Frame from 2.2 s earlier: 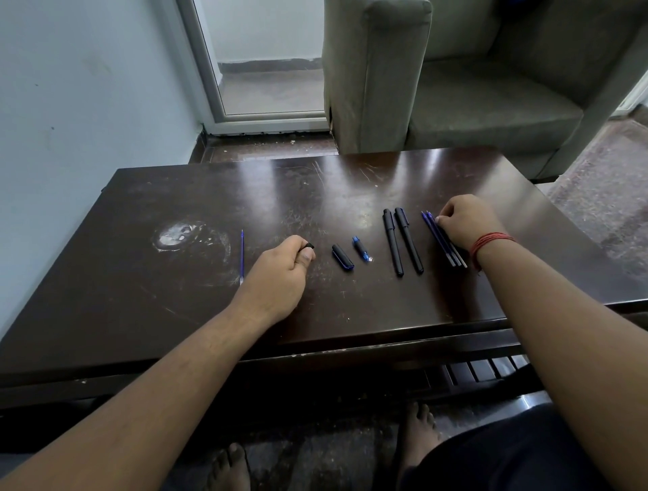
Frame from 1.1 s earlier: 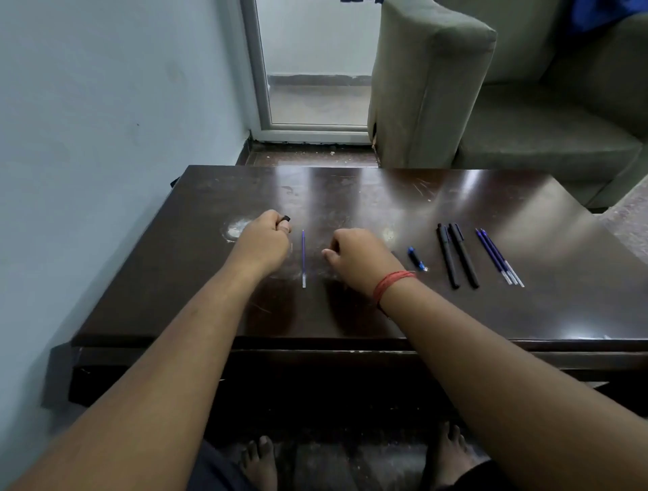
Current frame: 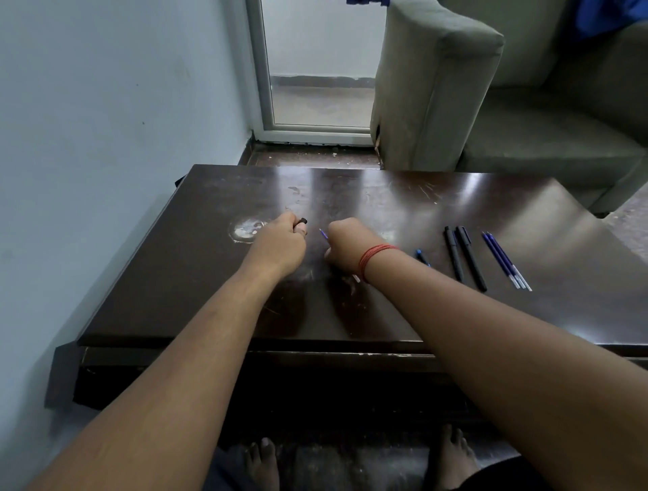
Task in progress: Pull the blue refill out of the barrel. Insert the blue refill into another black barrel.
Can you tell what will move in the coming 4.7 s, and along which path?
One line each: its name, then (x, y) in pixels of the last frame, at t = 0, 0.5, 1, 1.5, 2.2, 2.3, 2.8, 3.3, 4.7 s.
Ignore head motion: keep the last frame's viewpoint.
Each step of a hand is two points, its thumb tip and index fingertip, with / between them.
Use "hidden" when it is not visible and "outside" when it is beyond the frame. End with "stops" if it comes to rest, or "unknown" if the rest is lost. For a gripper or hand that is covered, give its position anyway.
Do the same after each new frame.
black pen barrel: (300, 223) (363, 242) (372, 249) (375, 248) (370, 243) (369, 245) (370, 248) (373, 249) (378, 254)
single blue refill: (325, 236) (444, 213) (421, 218) (422, 219) (391, 229) (390, 230) (393, 236) (394, 239) hidden
blue-tipped pen grip section: (422, 258) (422, 258) (422, 258) (422, 258) (415, 259) (414, 258) (423, 221) (422, 226) (399, 247)
left hand: (300, 222)/(301, 235) (365, 245)/(367, 252) (374, 253)/(378, 259) (377, 251)/(380, 258) (373, 245)/(377, 255) (372, 247)/(375, 256) (371, 251)/(375, 259) (375, 252)/(379, 259) (381, 257)/(382, 262)
right hand: (332, 250)/(337, 248) (446, 208)/(446, 208) (426, 214)/(422, 217) (424, 216)/(419, 217) (417, 255)/(424, 253) (417, 251)/(425, 252) (429, 219)/(420, 219) (415, 227)/(405, 227) (404, 224)/(402, 245)

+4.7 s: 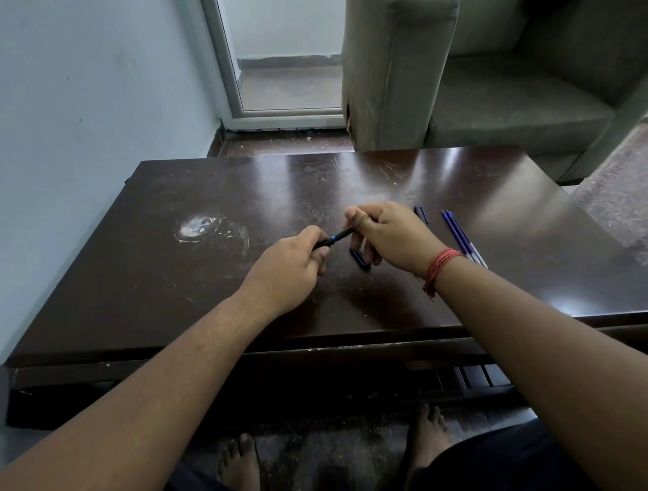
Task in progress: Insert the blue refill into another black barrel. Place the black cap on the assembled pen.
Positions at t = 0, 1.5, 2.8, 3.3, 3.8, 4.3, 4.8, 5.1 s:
black pen barrel: (321, 244) (320, 244) (301, 236) (308, 240) (316, 242) (313, 242) (349, 257) (351, 254)
blue-tipped pen grip section: (342, 235) (335, 238) (322, 222) (329, 226) hidden hidden hidden hidden
black pen cap: (359, 259) (359, 259) (352, 254) (363, 207) (346, 222) (337, 220) (352, 216) (344, 236)
left hand: (325, 247)/(326, 252) (324, 247)/(326, 250) (306, 238)/(307, 240) (311, 242)/(311, 245) (320, 244)/(320, 247) (313, 247)/(312, 252) (341, 251)/(346, 251) (355, 252)/(351, 251)
right hand: (344, 210)/(346, 232) (342, 225)/(349, 239) (349, 256)/(363, 247) (368, 205)/(361, 204) (347, 222)/(341, 217) (334, 222)/(337, 210) (348, 216)/(355, 201) (354, 236)/(359, 226)

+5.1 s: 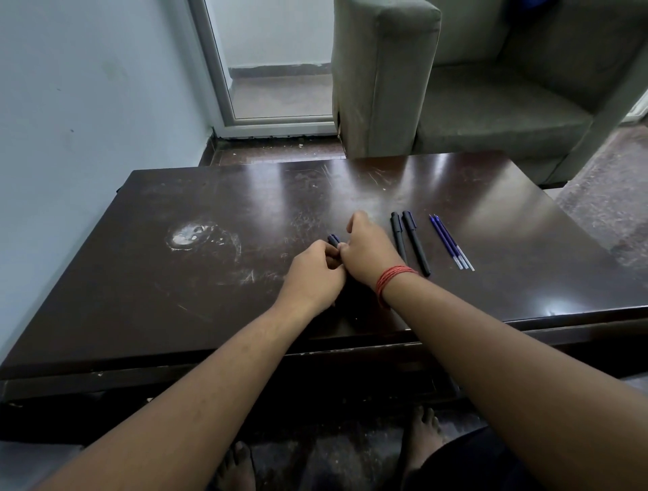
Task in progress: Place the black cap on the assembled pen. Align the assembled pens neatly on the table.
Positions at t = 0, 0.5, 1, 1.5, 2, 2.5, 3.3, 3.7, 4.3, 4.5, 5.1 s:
black pen barrel: (341, 259) (360, 263) (349, 252) (297, 249) (257, 255) (256, 265) stops
black pen cap: (334, 241) (340, 235) (339, 229) (296, 230) (253, 235) (256, 238) (256, 238) (256, 238) hidden hidden hidden
black capped pen: (398, 237) (405, 241) (368, 234) (295, 241) (242, 246) (269, 261) stops
black capped pen: (416, 243) (393, 231) (371, 220) (311, 230) (267, 233) (281, 253) stops
bunch of blue refills: (452, 242) (452, 242) (452, 242) (452, 242) (452, 242) (426, 237) (393, 230) (389, 229) (390, 237) stops
left hand: (345, 257)/(341, 256) (354, 263)/(352, 237) (358, 270)/(352, 244) (304, 274)/(300, 257) (258, 272)/(252, 268) (365, 291)/(355, 248) (373, 276)/(349, 239) (360, 274)/(337, 238) (304, 284)/(272, 234) (303, 284)/(270, 232) (289, 154)/(269, 132)
right hand: (343, 241)/(349, 231) (397, 232)/(411, 215) (364, 250)/(372, 229) (306, 263)/(312, 249) (265, 269)/(270, 257) (413, 232)/(430, 218) (399, 252)/(402, 245) (385, 240)/(397, 231) (338, 283)/(362, 227) (336, 286)/(361, 229) (312, 153)/(329, 131)

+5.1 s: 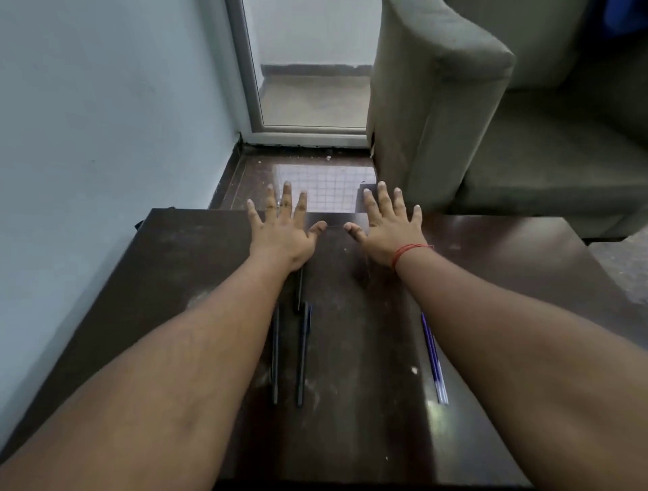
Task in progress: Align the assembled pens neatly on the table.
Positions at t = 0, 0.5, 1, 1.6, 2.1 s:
black capped pen: (299, 289) (299, 289) (303, 253) (277, 307) (285, 333)
black capped pen: (303, 354) (303, 354) (303, 354) (303, 341) (303, 331)
left hand: (322, 219)/(302, 188) (316, 162)/(289, 133) (274, 276)/(254, 249) (253, 293)/(235, 267) (258, 353)/(256, 321)
right hand: (348, 221)/(369, 190) (335, 187)/(353, 158) (293, 270)/(309, 270) (276, 337)/(288, 339) (286, 360)/(296, 367)

